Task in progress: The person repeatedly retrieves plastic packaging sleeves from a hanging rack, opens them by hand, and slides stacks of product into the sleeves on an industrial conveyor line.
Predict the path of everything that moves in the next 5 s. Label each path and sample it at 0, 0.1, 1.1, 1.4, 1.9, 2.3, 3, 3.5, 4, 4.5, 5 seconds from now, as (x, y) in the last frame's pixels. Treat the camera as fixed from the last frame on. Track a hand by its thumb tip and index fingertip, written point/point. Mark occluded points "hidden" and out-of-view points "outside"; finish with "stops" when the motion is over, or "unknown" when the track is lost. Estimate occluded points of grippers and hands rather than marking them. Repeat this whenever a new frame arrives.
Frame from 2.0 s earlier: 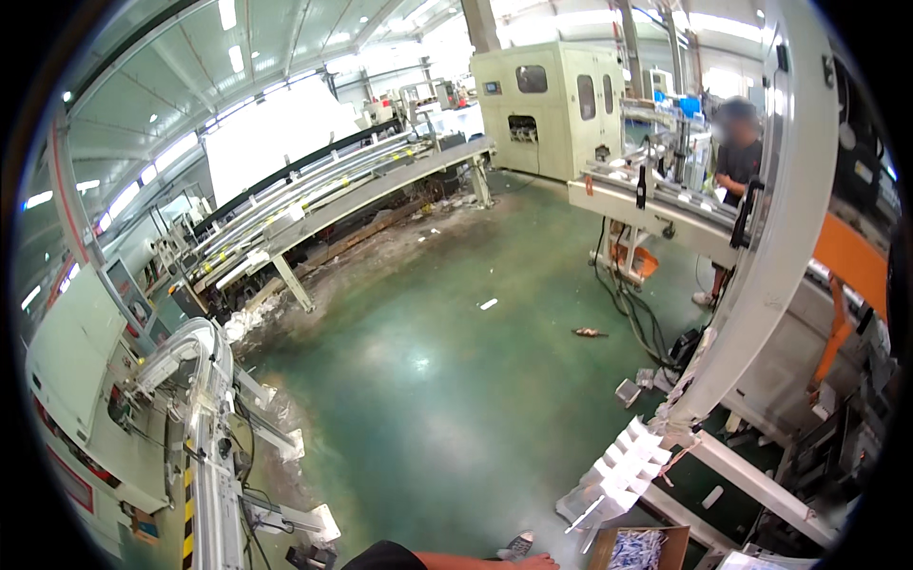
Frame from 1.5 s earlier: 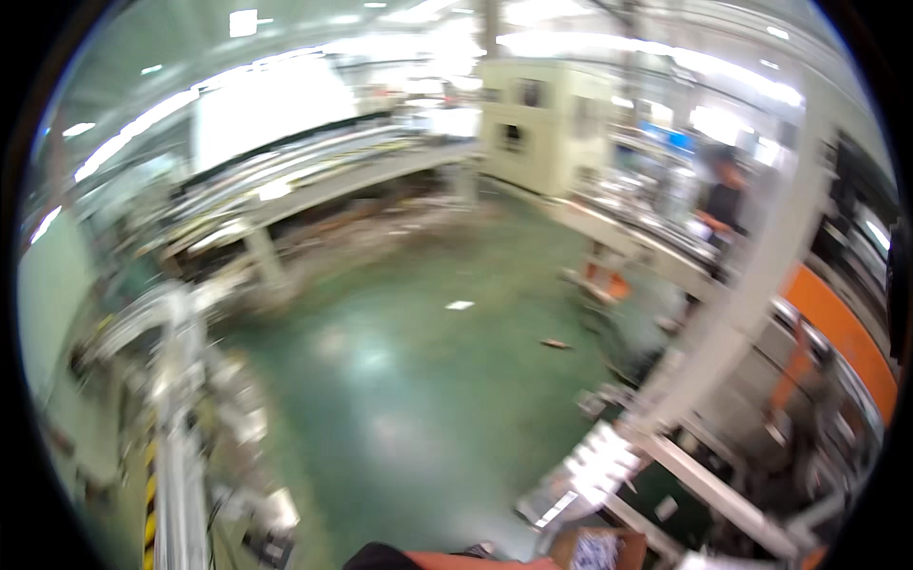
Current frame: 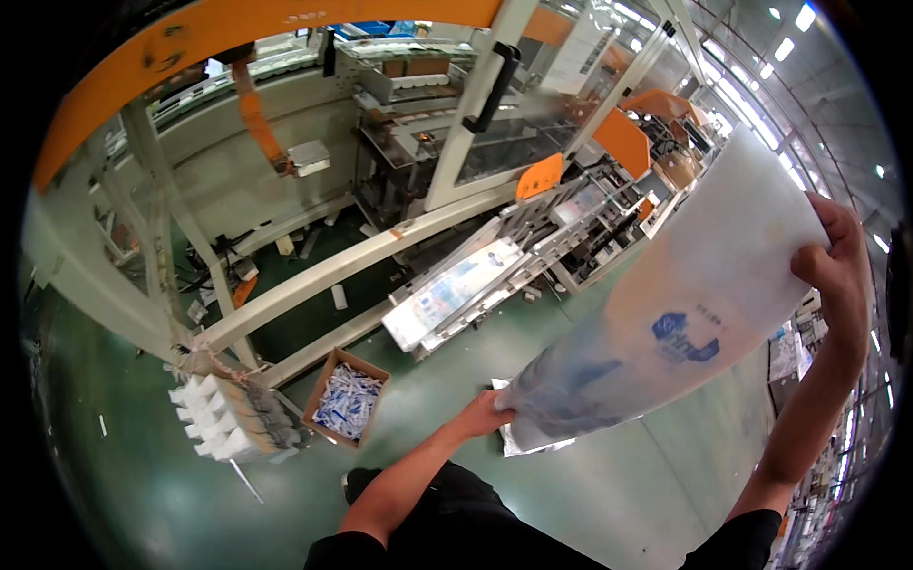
stack of printed translucent plastic sleeves: (659, 331) (655, 305) (476, 267) (475, 270) (472, 273) stops
left hand: (512, 414)/(516, 404) (512, 399)/(515, 389) (388, 296)/(387, 298) (390, 295)/(385, 298) (379, 298)/(371, 303) (375, 303)/(370, 307) (378, 295)/(373, 299) (387, 282)/(384, 284) (383, 293)/(378, 298) (389, 292)/(385, 295) (391, 291)/(386, 293)
right hand: (798, 257)/(788, 202) (770, 229)/(757, 198) (540, 240)/(541, 245) (535, 247)/(539, 250) (532, 249)/(533, 251) (527, 250)/(525, 255) (531, 249)/(526, 254) (527, 254)/(526, 258) (532, 253)/(528, 254) (528, 257)/(524, 256) (522, 254)/(521, 256)

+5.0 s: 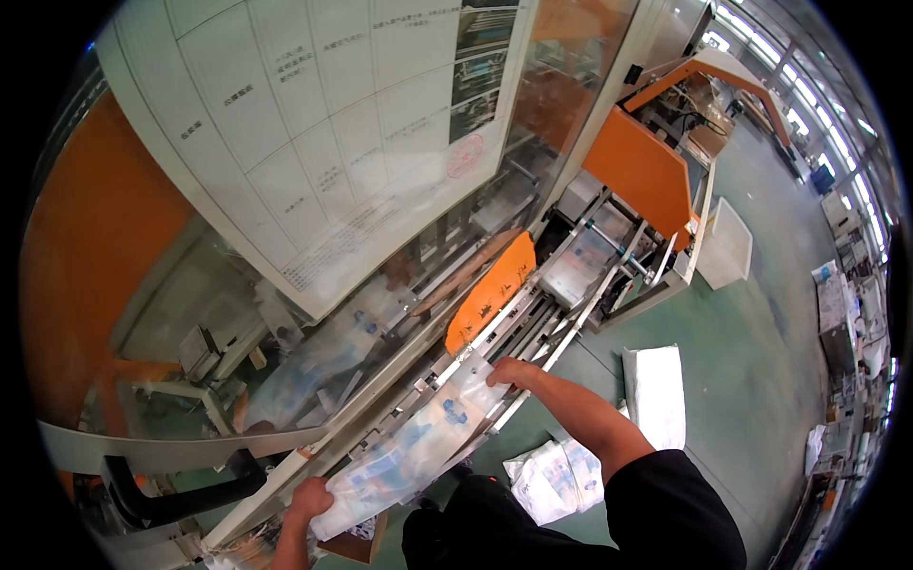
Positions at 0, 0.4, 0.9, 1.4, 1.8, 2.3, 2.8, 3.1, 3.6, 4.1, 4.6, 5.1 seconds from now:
stack of printed translucent plastic sleeves: (411, 450) (415, 450) (414, 450) (414, 451) (414, 450) (416, 450) (417, 452) (417, 451) (414, 452) (443, 426) (458, 400) (404, 436)
left hand: (326, 496)/(327, 487) (327, 498)/(327, 490) (325, 497)/(327, 487) (326, 496)/(329, 487) (330, 497)/(331, 489) (333, 497)/(333, 489) (337, 499)/(336, 490) (337, 498)/(338, 490) (335, 501)/(337, 492) (340, 490)/(337, 482) (338, 483)/(332, 471) (332, 475)/(326, 470)
right hand: (489, 384)/(491, 377) (497, 385)/(498, 377) (494, 381)/(491, 389) (490, 384)/(488, 385) (489, 383)/(491, 386) (495, 384)/(491, 378) (483, 382)/(479, 369) (479, 377)/(479, 367) (481, 377)/(481, 369) (478, 371)/(483, 357) (475, 367)/(481, 357) (484, 361)/(488, 350)

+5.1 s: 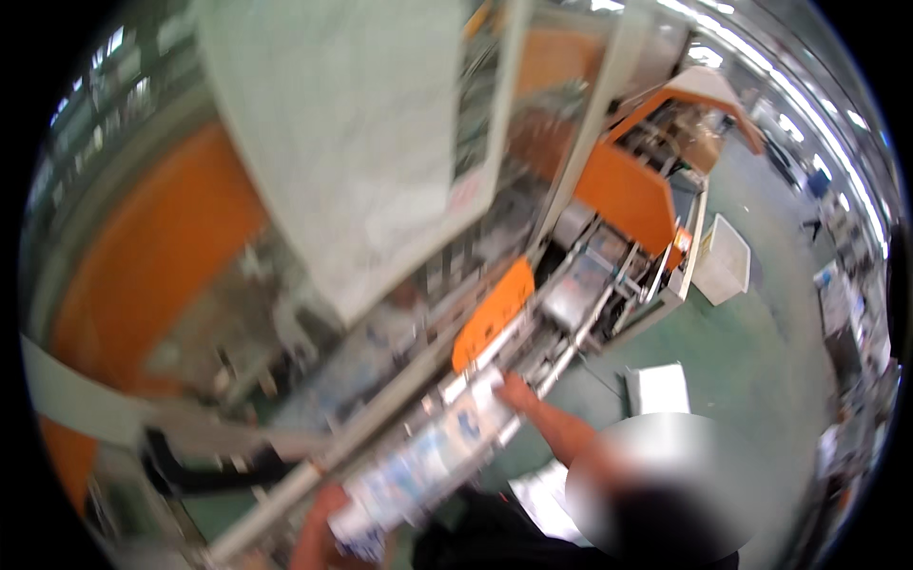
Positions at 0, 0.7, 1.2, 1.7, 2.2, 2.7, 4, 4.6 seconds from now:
left hand: (352, 495)/(347, 491) (354, 504)/(358, 497) (356, 505)/(359, 499) (359, 507)/(361, 500) (360, 508)/(362, 501) (359, 509)/(362, 504) (366, 517)/(367, 514) (365, 561)/(367, 558)
right hand: (501, 390)/(505, 380) (508, 395)/(508, 390) (501, 390)/(509, 388) (514, 410)/(508, 399) (510, 412)/(508, 405) (512, 408)/(514, 402) (436, 370)/(441, 363) (362, 440)/(366, 426)

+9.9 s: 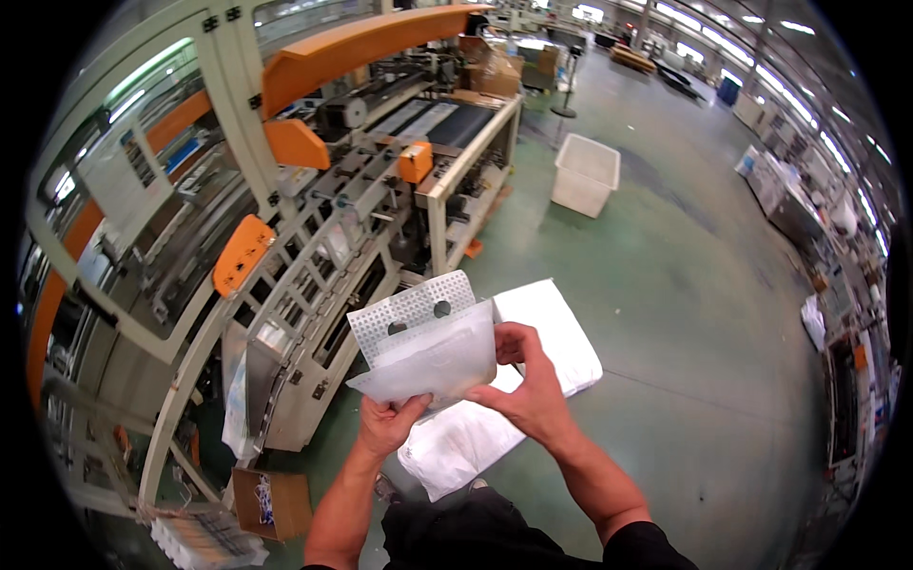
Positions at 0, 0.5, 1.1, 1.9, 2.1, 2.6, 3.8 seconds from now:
stack of printed translucent plastic sleeves: (428, 356) (358, 413) (330, 413) (321, 476) (322, 481) (332, 481) (342, 463)
left hand: (426, 400)/(424, 382) (368, 441)/(362, 427) (357, 448)/(353, 434) (278, 494)/(276, 448) (285, 486)/(289, 456) (307, 473)/(314, 450) (320, 471)/(314, 446)
right hand: (469, 393)/(499, 334) (391, 419)/(422, 389) (362, 408)/(368, 396) (350, 461)/(352, 446) (353, 470)/(353, 453) (351, 464)/(350, 446) (353, 455)/(357, 431)

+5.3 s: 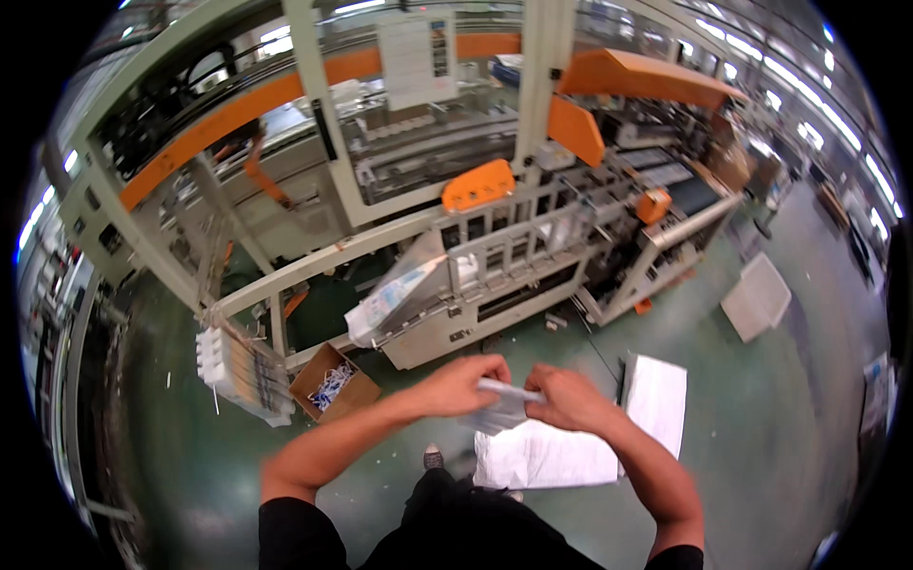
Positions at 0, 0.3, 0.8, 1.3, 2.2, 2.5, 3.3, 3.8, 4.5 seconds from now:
stack of printed translucent plastic sleeves: (504, 403) (434, 394) (335, 284) (411, 275) (405, 283) (404, 284) (400, 277) (401, 281) (409, 305)
left hand: (493, 399)/(502, 384) (428, 404)/(433, 374) (355, 368)/(366, 355) (334, 362)/(344, 361) (315, 303)/(318, 306) (313, 304)/(316, 309) (315, 280)/(317, 285) (317, 282)/(319, 287) (331, 313)/(333, 315)
right hand: (532, 406)/(534, 396) (459, 392)/(463, 384) (267, 252)/(277, 229) (446, 192)/(454, 193) (479, 261)/(485, 263) (477, 261)/(486, 265) (478, 258)/(481, 265) (478, 265)/(479, 271) (482, 287)/(489, 292)

